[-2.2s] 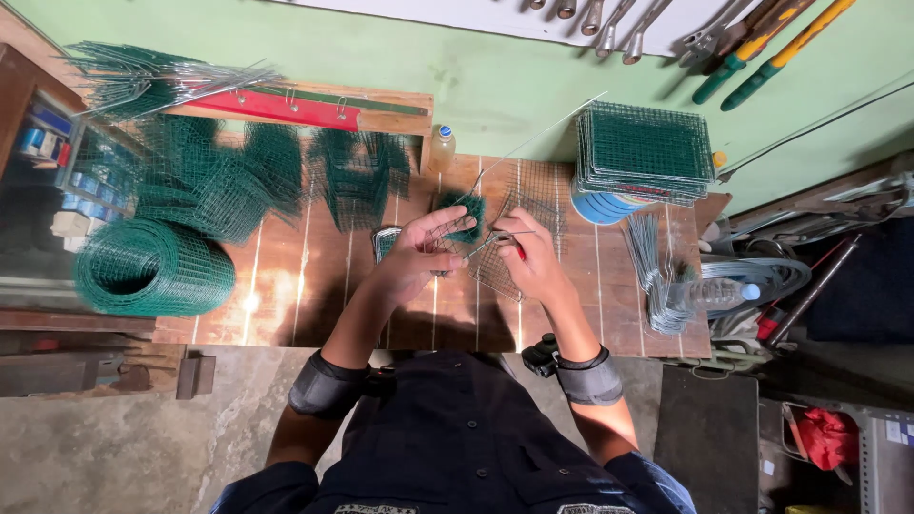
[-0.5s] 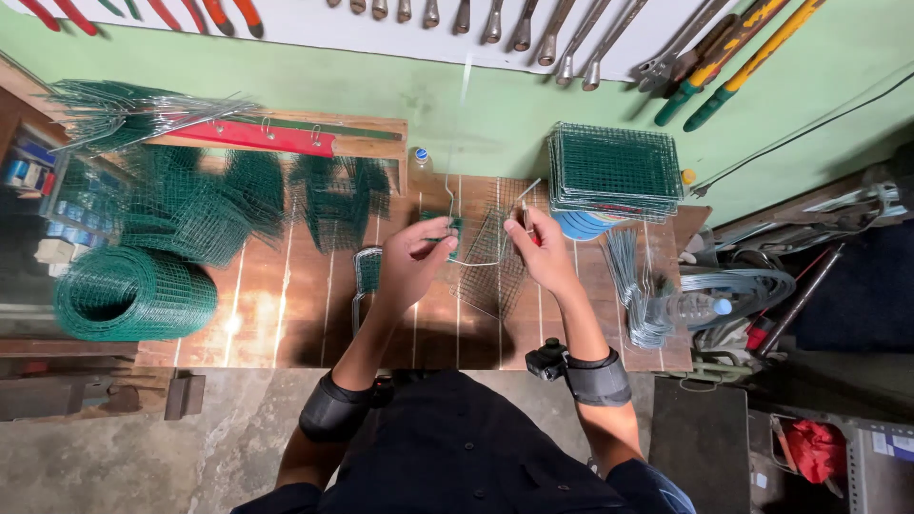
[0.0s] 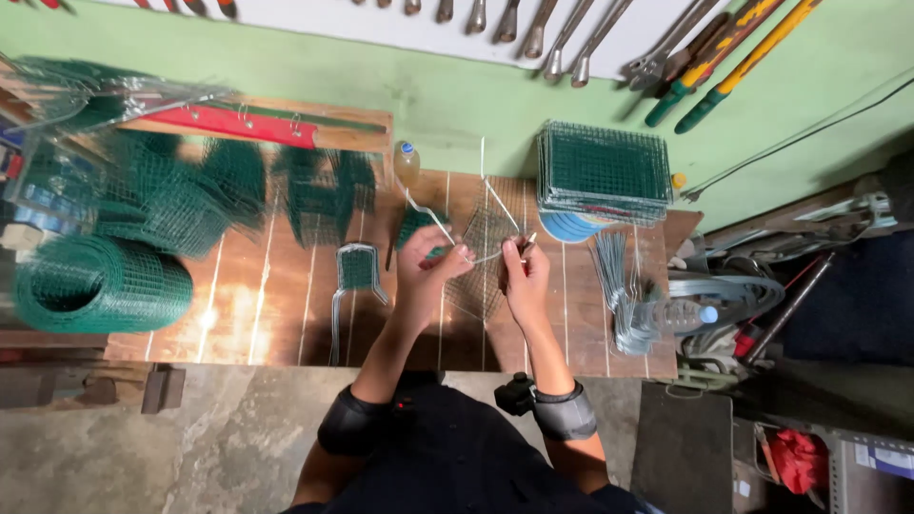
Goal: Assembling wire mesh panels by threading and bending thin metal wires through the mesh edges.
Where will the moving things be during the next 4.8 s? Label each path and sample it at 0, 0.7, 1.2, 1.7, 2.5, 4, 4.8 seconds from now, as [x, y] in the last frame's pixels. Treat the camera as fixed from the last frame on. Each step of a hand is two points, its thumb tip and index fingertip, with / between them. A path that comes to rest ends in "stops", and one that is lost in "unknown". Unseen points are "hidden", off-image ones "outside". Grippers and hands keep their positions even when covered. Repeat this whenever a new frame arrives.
red-handled pliers: [521, 251] [536, 246] [532, 239] [539, 235] [540, 237] [528, 255] [528, 261]
left hand: [460, 246]/[453, 225] [467, 252]/[467, 244] [463, 254]/[469, 238] [463, 255]/[470, 240] [462, 254]/[468, 239] [450, 259]/[455, 243] [453, 263]/[460, 248]
right hand: [507, 241]/[508, 256] [523, 233]/[521, 246] [517, 227]/[519, 241] [523, 223]/[519, 218] [517, 224]/[518, 224] [506, 235]/[511, 212] [513, 236]/[515, 223]

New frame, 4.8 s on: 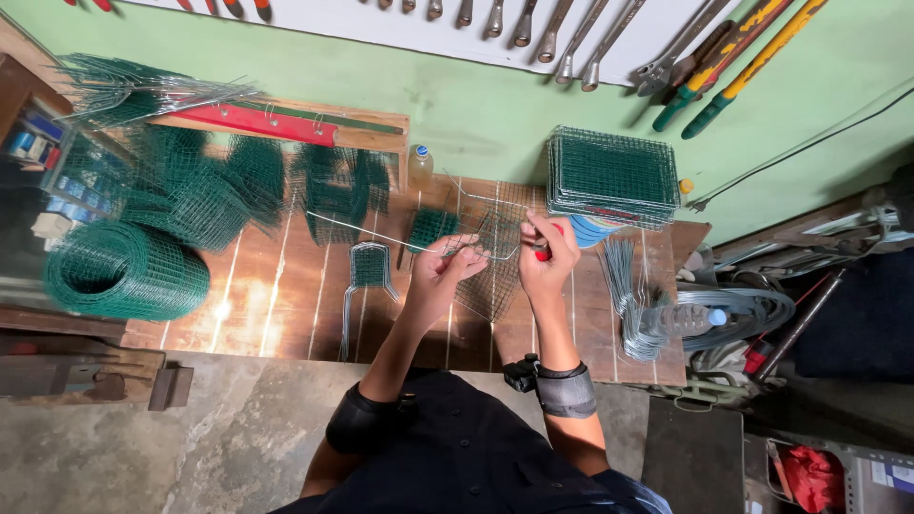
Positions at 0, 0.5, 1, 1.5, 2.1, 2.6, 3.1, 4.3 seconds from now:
bent wire frame with mesh piece: [483, 226] [489, 229] [492, 228] [501, 225] [499, 215] [483, 207] [468, 201] [453, 195]
red-handled pliers: [541, 250] [549, 253] [555, 252] [566, 248] [584, 248] [536, 252] [520, 242] [500, 248]
left hand: [467, 251]/[474, 238] [478, 253]/[486, 240] [484, 253]/[491, 241] [493, 251]/[499, 238] [484, 242]/[489, 227] [471, 233]/[473, 219] [458, 225]/[460, 214] [443, 222]/[447, 214]
right hand: [527, 226]/[530, 211] [534, 229]/[550, 213] [541, 229]/[544, 213] [551, 224]/[554, 213] [574, 221]/[574, 216] [515, 236]/[510, 231] [506, 229]/[502, 231] [481, 235]/[484, 227]

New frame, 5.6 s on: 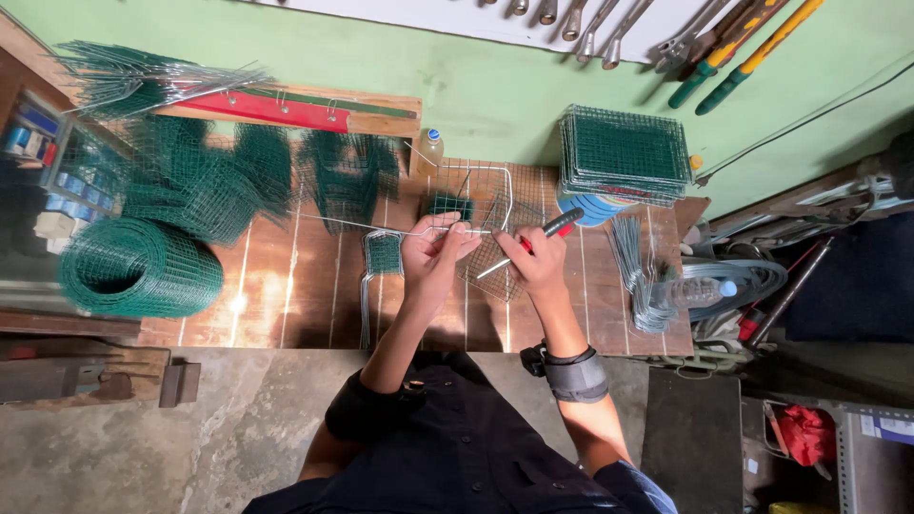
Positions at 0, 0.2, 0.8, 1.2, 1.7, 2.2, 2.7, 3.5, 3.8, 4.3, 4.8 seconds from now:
bent wire frame with mesh piece: [468, 197] [466, 194] [472, 198] [471, 198] [474, 196] [484, 190] [497, 196] [499, 190] [499, 190] [487, 194] [495, 195]
red-handled pliers: [527, 244] [533, 239] [522, 247] [517, 245] [515, 249] [532, 244] [557, 243] [550, 245] [552, 241] [538, 244] [545, 244]
left hand: [459, 227]/[459, 215] [456, 223]/[457, 215] [465, 230]/[465, 221] [464, 228]/[463, 220] [482, 230]/[468, 215] [492, 225]/[475, 210] [502, 229]/[488, 216] [508, 223]/[495, 214] [511, 221]/[496, 215] [508, 220]/[490, 214] [516, 220]/[496, 218]
right hand: [503, 247]/[498, 230] [490, 237]/[502, 231] [498, 232]/[502, 245] [499, 231]/[500, 234] [497, 234]/[498, 234] [510, 232]/[514, 223] [530, 238]/[524, 234] [521, 229]/[523, 226] [525, 227]/[525, 223] [525, 231]/[513, 228] [532, 228]/[525, 227]

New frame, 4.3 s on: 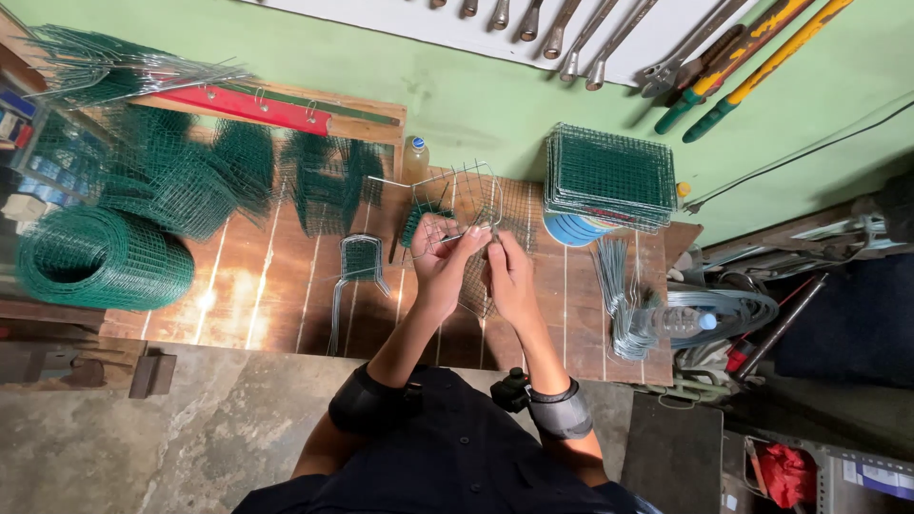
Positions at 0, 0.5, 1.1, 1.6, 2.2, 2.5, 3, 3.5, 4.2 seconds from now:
bent wire frame with mesh piece: [454, 204] [461, 206] [464, 208] [468, 210] [470, 215] [472, 215] [476, 229] [473, 225] [445, 233]
red-handled pliers: [504, 257] [510, 258] [515, 250] [520, 244] [518, 244] [520, 245] [527, 238] [522, 237] [479, 271]
left hand: [473, 232]/[456, 225] [481, 232]/[461, 229] [493, 235]/[467, 234] [485, 235]/[466, 222] [479, 240]/[465, 228] [479, 243]/[466, 231] [481, 249]/[471, 237] [482, 248]/[468, 231] [464, 234]/[452, 235]
right hand: [491, 244]/[481, 240] [497, 241]/[491, 239] [501, 238]/[489, 255] [503, 242]/[508, 231] [501, 243]/[507, 224] [496, 249]/[508, 233] [500, 262]/[515, 233] [497, 259]/[512, 231] [485, 250]/[464, 263]

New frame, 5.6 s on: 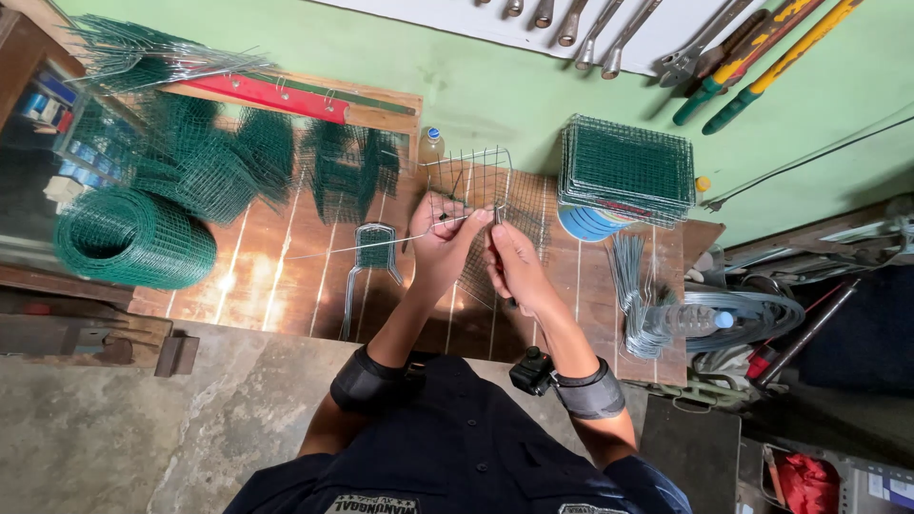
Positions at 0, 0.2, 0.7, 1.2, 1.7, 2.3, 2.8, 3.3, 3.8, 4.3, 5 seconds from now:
bent wire frame with mesh piece: [468, 186] [472, 184] [482, 192] [484, 194] [467, 183] [431, 174] [432, 176] [431, 168] [436, 194] [426, 165] [413, 191]
red-handled pliers: [498, 250] [500, 247] [501, 251] [504, 257] [487, 246] [450, 240] [452, 240] [449, 232] [452, 239] [448, 231] [447, 231]
left hand: [480, 214]/[460, 211] [486, 213]/[463, 211] [495, 213]/[472, 211] [495, 218]/[472, 215] [479, 206]/[456, 204] [440, 193]/[419, 189] [443, 196]/[422, 193] [438, 195]/[417, 188] [440, 195]/[423, 192] [439, 193]/[420, 188] [438, 211]/[416, 198]
right hand: [497, 227]/[490, 249] [498, 228]/[487, 239] [517, 222]/[493, 243] [514, 230]/[494, 251] [499, 217]/[478, 240] [468, 208]/[442, 229] [470, 204]/[441, 226] [458, 204]/[444, 231] [462, 201]/[441, 228] [456, 207]/[443, 227] [450, 224]/[443, 234]

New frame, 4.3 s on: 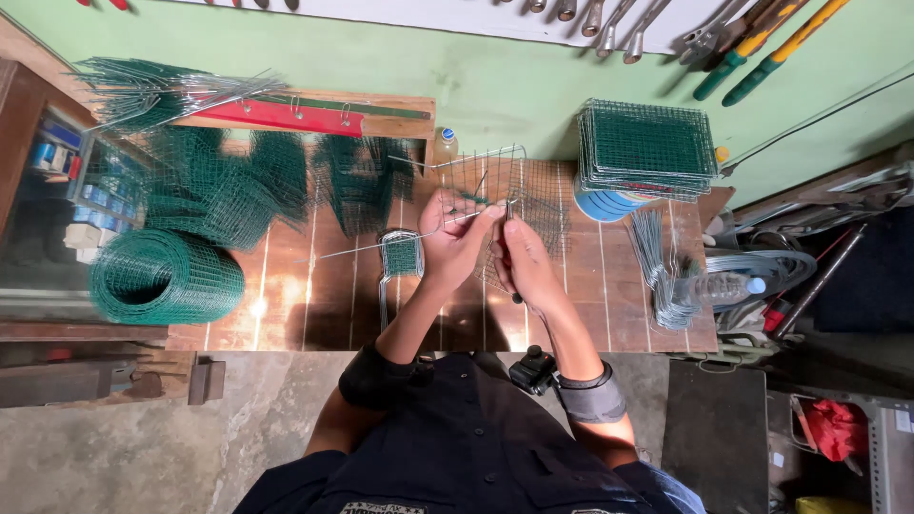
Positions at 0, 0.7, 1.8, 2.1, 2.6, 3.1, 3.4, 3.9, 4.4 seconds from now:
bent wire frame with mesh piece: [477, 183] [468, 210] [471, 181] [478, 174] [487, 178] [487, 195] [489, 196] [485, 188] [518, 193]
red-handled pliers: [504, 246] [508, 247] [509, 233] [521, 224] [547, 210] [547, 210] [538, 218] [530, 227] [541, 243]
left hand: [493, 210]/[473, 206] [492, 227]/[470, 217] [479, 217]/[462, 204] [481, 211]/[466, 199] [483, 211]/[473, 193] [481, 221]/[481, 199] [485, 222]/[483, 198] [466, 200]/[452, 184] [504, 209]/[496, 171]
right hand: [512, 222]/[498, 242] [512, 241]/[502, 250] [501, 223]/[505, 234] [504, 224]/[509, 217] [542, 197]/[528, 189] [527, 199]/[545, 215] [535, 214]/[535, 201] [526, 210]/[516, 214] [536, 225]/[530, 224]

